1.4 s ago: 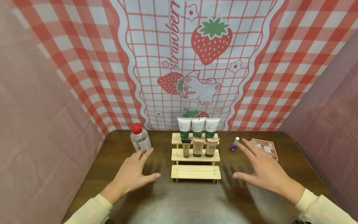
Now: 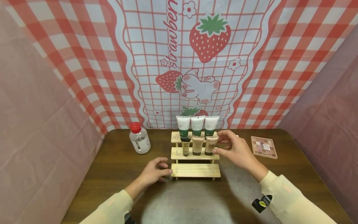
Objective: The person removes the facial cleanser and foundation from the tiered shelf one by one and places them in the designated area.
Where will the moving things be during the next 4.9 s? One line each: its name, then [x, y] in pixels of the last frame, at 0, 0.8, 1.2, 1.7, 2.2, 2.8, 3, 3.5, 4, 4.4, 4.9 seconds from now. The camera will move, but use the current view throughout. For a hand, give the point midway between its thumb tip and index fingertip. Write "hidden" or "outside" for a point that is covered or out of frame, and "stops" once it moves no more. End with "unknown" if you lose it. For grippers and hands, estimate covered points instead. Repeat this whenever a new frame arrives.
beige BB cream tube with black cap: [210, 146] [210, 146] [210, 146] [212, 146] [229, 151] [228, 162] [227, 163] [227, 164] stops
right hand: [214, 142] [213, 142] [213, 143] [214, 142] [229, 144] [228, 155] [227, 156] [227, 157] stops

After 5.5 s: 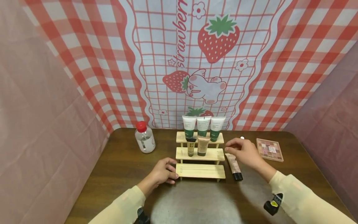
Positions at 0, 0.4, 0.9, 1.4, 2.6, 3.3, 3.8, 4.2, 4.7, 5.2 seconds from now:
beige BB cream tube with black cap: [202, 146] [202, 146] [202, 146] [202, 146] [208, 145] [244, 155] [246, 163] [245, 165] stops
right hand: [225, 148] [211, 148] [207, 147] [205, 146] [210, 145] [243, 149] [247, 157] [246, 161] stops

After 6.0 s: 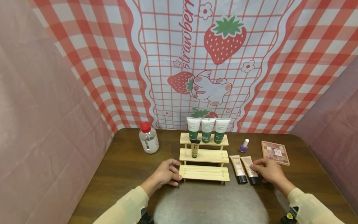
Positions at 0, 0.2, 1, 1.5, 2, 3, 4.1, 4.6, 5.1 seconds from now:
small gold and black foundation tube: [195, 149] [195, 149] [195, 149] [195, 149] [195, 148] [194, 149] [248, 153] [263, 163] [263, 171]
right hand: [251, 165] [250, 163] [208, 149] [199, 146] [197, 147] [195, 146] [247, 147] [262, 159] [262, 166]

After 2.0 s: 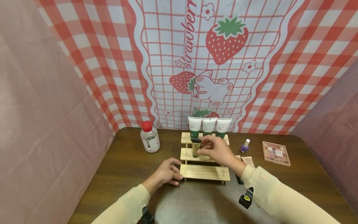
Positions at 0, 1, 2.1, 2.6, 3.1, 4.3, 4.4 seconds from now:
small gold and black foundation tube: [196, 148] [195, 148] [249, 153] [264, 164] [264, 171] stops
right hand: [198, 146] [196, 146] [248, 147] [263, 159] [262, 166] stops

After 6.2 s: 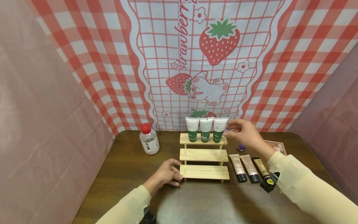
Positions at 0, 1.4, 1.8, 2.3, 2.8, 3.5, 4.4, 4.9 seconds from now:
white and green facial cleanser tube: [219, 129] [219, 130] [224, 130] [243, 149] [251, 183] [248, 202] stops
right hand: [225, 128] [219, 130] [224, 130] [242, 145] [250, 177] [248, 196] [247, 200] [247, 200]

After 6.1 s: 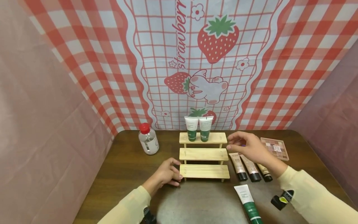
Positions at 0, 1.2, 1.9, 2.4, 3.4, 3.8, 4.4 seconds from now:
white and green facial cleanser tube: [205, 128] [205, 128] [205, 128] [208, 130] [238, 155] [247, 170] [257, 186]
right hand: [227, 143] [208, 129] [206, 129] [210, 131] [238, 152] [246, 165] [255, 180]

